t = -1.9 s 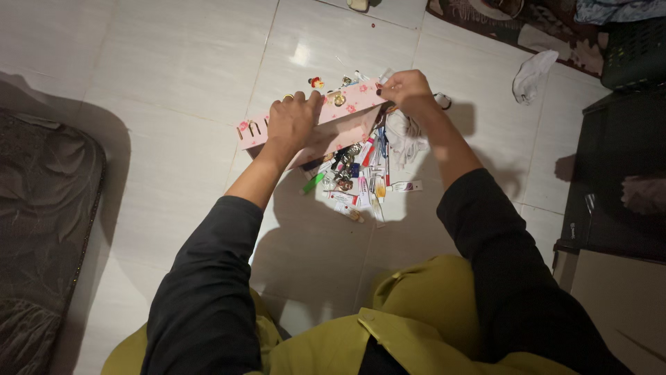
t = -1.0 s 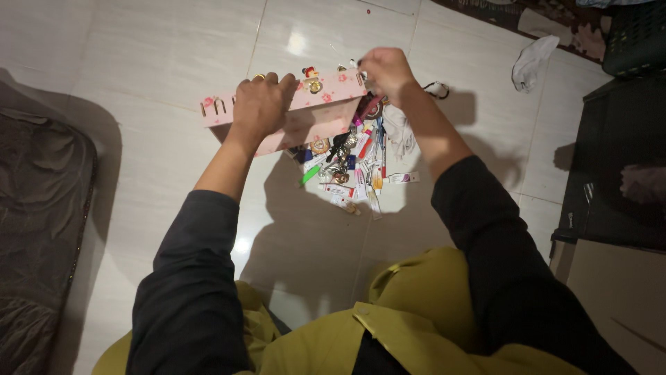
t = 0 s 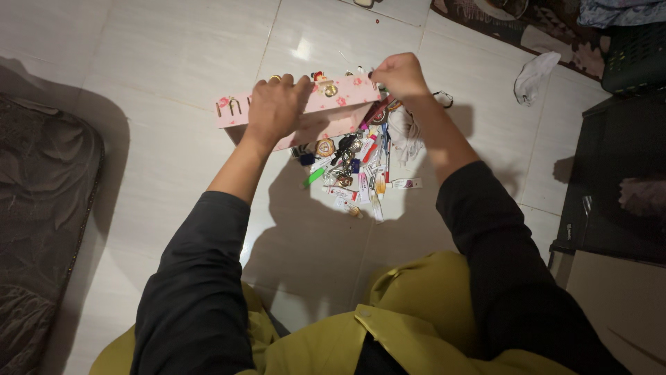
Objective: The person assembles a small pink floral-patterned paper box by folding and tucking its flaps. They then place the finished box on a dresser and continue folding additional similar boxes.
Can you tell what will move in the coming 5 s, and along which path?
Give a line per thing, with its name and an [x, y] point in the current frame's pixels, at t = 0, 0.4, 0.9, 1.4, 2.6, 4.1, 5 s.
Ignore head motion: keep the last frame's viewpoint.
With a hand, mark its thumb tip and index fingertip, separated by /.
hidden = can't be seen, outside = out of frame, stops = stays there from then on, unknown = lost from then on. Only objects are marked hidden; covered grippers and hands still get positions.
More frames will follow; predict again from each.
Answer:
pink floral drawer box (base panel): [304, 112] [307, 114] [312, 113] [315, 115] [317, 126] [244, 66] outside
pink front panel with cut-out letters and gold knob: [299, 100] [301, 103] [304, 102] [309, 105] [315, 113] [144, 61] [64, 54]
long pink floral back panel: hidden hidden hidden hidden hidden [319, 66] outside
short pink floral side panel: hidden hidden hidden hidden hidden [262, 179] [236, 88]
thin dark hair tie: [371, 77] [372, 76] [372, 76] [372, 75] hidden [406, 107] hidden
left hand: [323, 119]/[300, 89] [312, 93]/[305, 89] [311, 107]/[305, 89] [325, 121]/[309, 93] [331, 131]/[319, 105] [172, 102]/[150, 75] [85, 56]/[84, 48]
right hand: [374, 76]/[375, 79] [376, 78]/[380, 78] [381, 71]/[390, 75] [374, 75]/[374, 79] [347, 102]/[346, 98] [424, 39]/[424, 48] outside

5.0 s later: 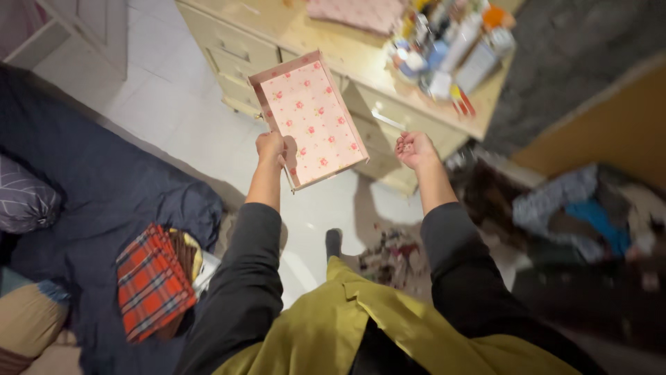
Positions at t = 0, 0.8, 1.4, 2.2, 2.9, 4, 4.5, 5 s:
pink floral drawer box (base panel): [309, 121] [252, 0] outside outside outside outside outside outside
pink front panel with cut-out letters and gold knob: [271, 133] outside outside outside outside outside outside outside
long pink floral back panel: [344, 106] [307, 25] outside outside outside outside outside outside
short pink floral side panel: [285, 68] outside outside outside outside outside outside outside
short pink floral side panel: [330, 175] [290, 89] [280, 35] [295, 43] [351, 49] [397, 46] [359, 43] [326, 72]
left hand: [278, 137]/[278, 135] [245, 43]/[245, 45] outside [247, 14]/[247, 12] [301, 12]/[299, 11] outside outside [311, 10]/[312, 11]
right hand: [405, 137]/[403, 131] outside outside outside outside outside outside outside

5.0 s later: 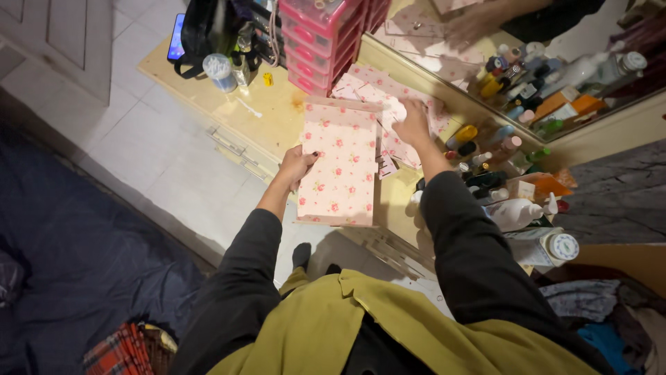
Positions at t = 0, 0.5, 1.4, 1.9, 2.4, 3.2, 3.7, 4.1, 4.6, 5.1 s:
pink floral drawer box (base panel): [339, 161] [335, 175] [289, 121] [294, 129] [338, 127] [375, 103] stops
short pink floral side panel: [343, 104] [358, 91] hidden hidden hidden hidden hidden hidden hidden hidden
short pink floral side panel: [335, 221] [324, 236] [346, 147] [398, 112] [409, 112] hidden hidden hidden hidden hidden
left hand: [316, 155]/[317, 155] [314, 164]/[318, 158] [273, 135]/[272, 139] [281, 141]/[277, 140] [333, 145]/[329, 145] [348, 134]/[351, 139] [300, 125]/[301, 123] [278, 96]/[280, 93] [270, 40]/[272, 48] outside
right hand: [391, 123]/[395, 97] [376, 103]/[375, 94] [339, 134]/[340, 130] [383, 124]/[405, 118] [412, 115]/[419, 104] [454, 126]/[442, 130] [373, 116]/[368, 113] [349, 103]/[346, 98] [363, 22]/[359, 26] outside

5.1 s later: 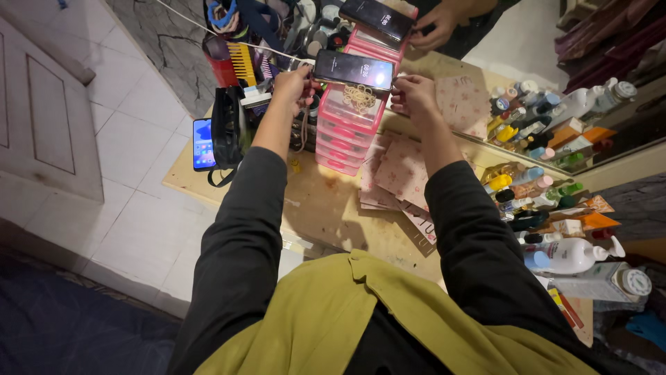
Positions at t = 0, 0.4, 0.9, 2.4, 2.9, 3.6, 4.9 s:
black smartphone with charging cable: [354, 70] [354, 67] [350, 59] [199, 142] [211, 150] [214, 147] [218, 137]
left hand: [308, 68]/[314, 79] [310, 63]/[312, 69] [303, 58]/[308, 62] [177, 129]/[181, 127] [189, 134]/[189, 127] [185, 129]/[189, 128] [314, 110]/[317, 100]
right hand: [396, 80]/[396, 80] [398, 80]/[395, 77] [395, 71]/[395, 66] [212, 166]/[219, 152] [233, 142]/[233, 137] [247, 123]/[245, 118] [350, 93]/[358, 93]

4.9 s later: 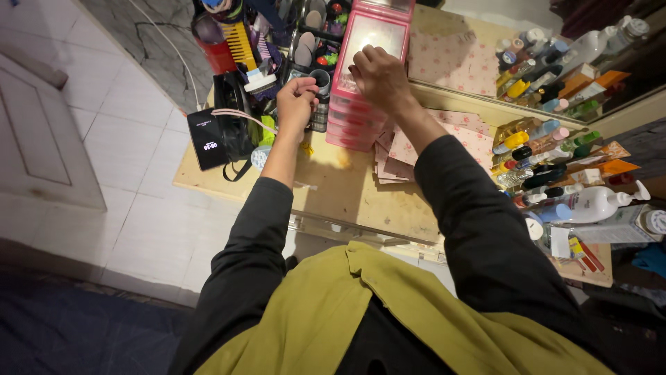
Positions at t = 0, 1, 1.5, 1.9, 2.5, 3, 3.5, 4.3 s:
bunch of golden rubber bands: [369, 60] [295, 188] [314, 169] stops
left hand: [312, 93]/[315, 81] [232, 142]/[232, 132] [258, 133]/[259, 121] [323, 90]/[323, 74] [354, 76]/[348, 55] [353, 76]/[347, 56] [354, 74]/[348, 53] [286, 111]/[284, 94]
right hand: [351, 69]/[359, 67] [278, 189]/[284, 188] [312, 162]/[313, 160] [391, 85]/[392, 79] [397, 68]/[404, 46] [396, 70]/[401, 51] [396, 68]/[402, 51] [312, 176]/[309, 156]

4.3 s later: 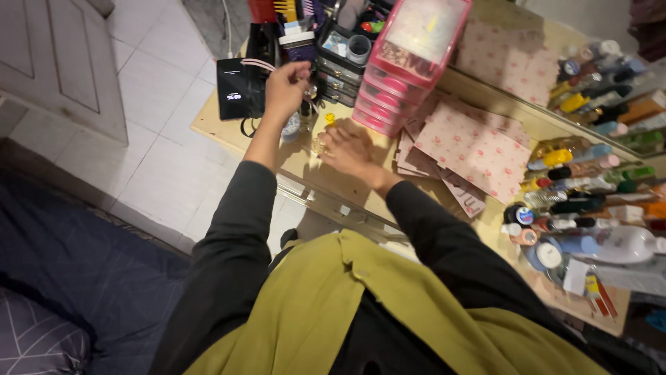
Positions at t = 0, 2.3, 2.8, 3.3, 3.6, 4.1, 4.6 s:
pink floral drawer box (base panel): [473, 149] [473, 149] [473, 149] [473, 149] [473, 149] [473, 149] [492, 150]
bunch of golden rubber bands: [325, 149] [417, 44] [422, 21] stops
left hand: [307, 82]/[308, 64] [329, 134]/[325, 134] [326, 125]/[327, 124] [342, 55]/[343, 51] [376, 22]/[376, 18] [396, 22]/[391, 21] [433, 144]/[444, 127]
right hand: [321, 156]/[321, 135] [407, 58]/[408, 53] [340, 152]/[336, 150] [357, 136]/[358, 141] [353, 131]/[354, 131] [428, 37]/[426, 35] [539, 174]/[534, 163]

